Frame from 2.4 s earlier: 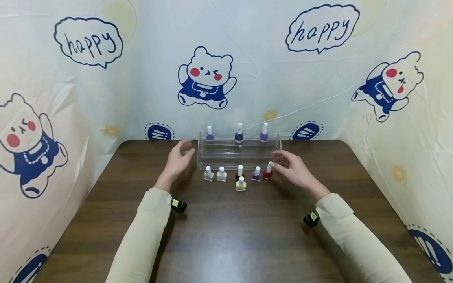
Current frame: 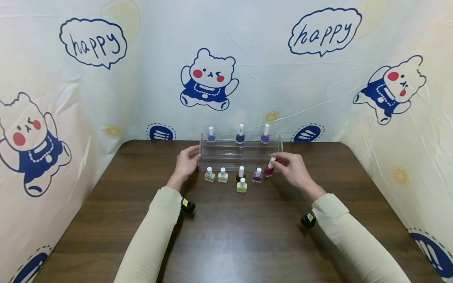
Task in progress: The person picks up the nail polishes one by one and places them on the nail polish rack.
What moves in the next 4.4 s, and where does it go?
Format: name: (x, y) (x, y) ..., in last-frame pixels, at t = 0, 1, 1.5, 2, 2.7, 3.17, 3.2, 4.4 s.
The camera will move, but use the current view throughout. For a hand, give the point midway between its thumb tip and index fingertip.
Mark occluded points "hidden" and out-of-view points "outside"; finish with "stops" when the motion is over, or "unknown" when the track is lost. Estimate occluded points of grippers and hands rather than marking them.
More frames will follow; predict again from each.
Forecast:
red nail polish bottle: (270, 167) (271, 161) (271, 157) (270, 153) (270, 147) (267, 145) stops
right hand: (264, 160) (266, 154) (265, 150) (265, 145) (264, 140) (262, 138) stops

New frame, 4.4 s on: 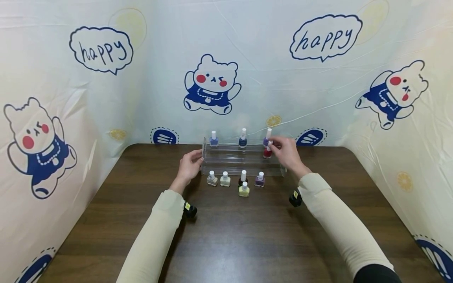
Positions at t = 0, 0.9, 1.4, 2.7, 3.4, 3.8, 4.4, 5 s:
right hand: (261, 142) (261, 143) (262, 142) (270, 147) (265, 156) (262, 160) (258, 166) (255, 171)

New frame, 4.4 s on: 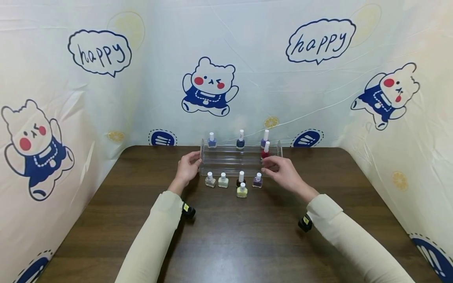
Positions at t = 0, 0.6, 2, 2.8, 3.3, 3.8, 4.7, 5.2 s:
small square purple nail polish bottle: (258, 181) (258, 181) (257, 181) (260, 176) (263, 169) (264, 165) stops
right hand: (255, 167) (252, 172) (251, 175) (254, 169) (258, 162) stops

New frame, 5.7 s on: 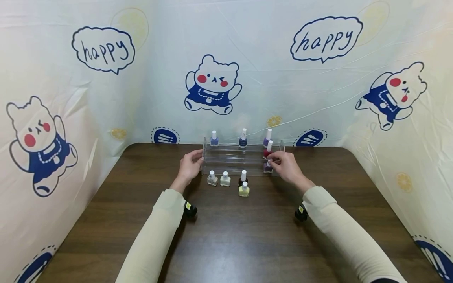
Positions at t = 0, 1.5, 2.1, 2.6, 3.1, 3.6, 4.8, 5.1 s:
right hand: (262, 161) (265, 163) (265, 164) (258, 166) (251, 168) (242, 171) (234, 173) (235, 170)

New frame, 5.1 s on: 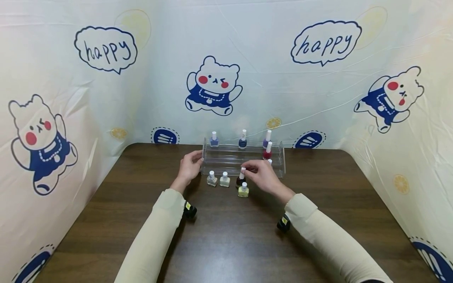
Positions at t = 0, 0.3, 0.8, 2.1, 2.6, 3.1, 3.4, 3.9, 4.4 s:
near-black nail polish bottle: (241, 177) (242, 174) (242, 170) (244, 157) (244, 149) stops
right hand: (235, 170) (235, 167) (235, 163) (238, 149) (237, 141) stops

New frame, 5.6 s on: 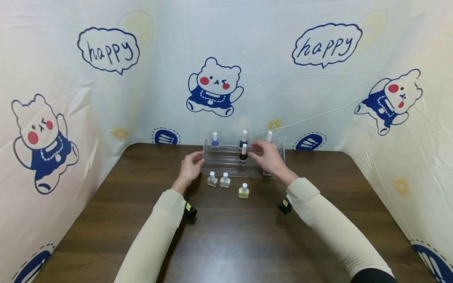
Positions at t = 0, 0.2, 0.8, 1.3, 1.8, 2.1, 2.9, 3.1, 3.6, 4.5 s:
yellow nail polish bottle: (243, 192) (243, 192) (243, 192) (243, 192) (243, 192) (243, 191) (244, 192) (243, 191) (244, 183) (245, 167)
right hand: (243, 150) (244, 153) (243, 166) (241, 176) (238, 186) (237, 188) (237, 187) (237, 185) (238, 176) (238, 160)

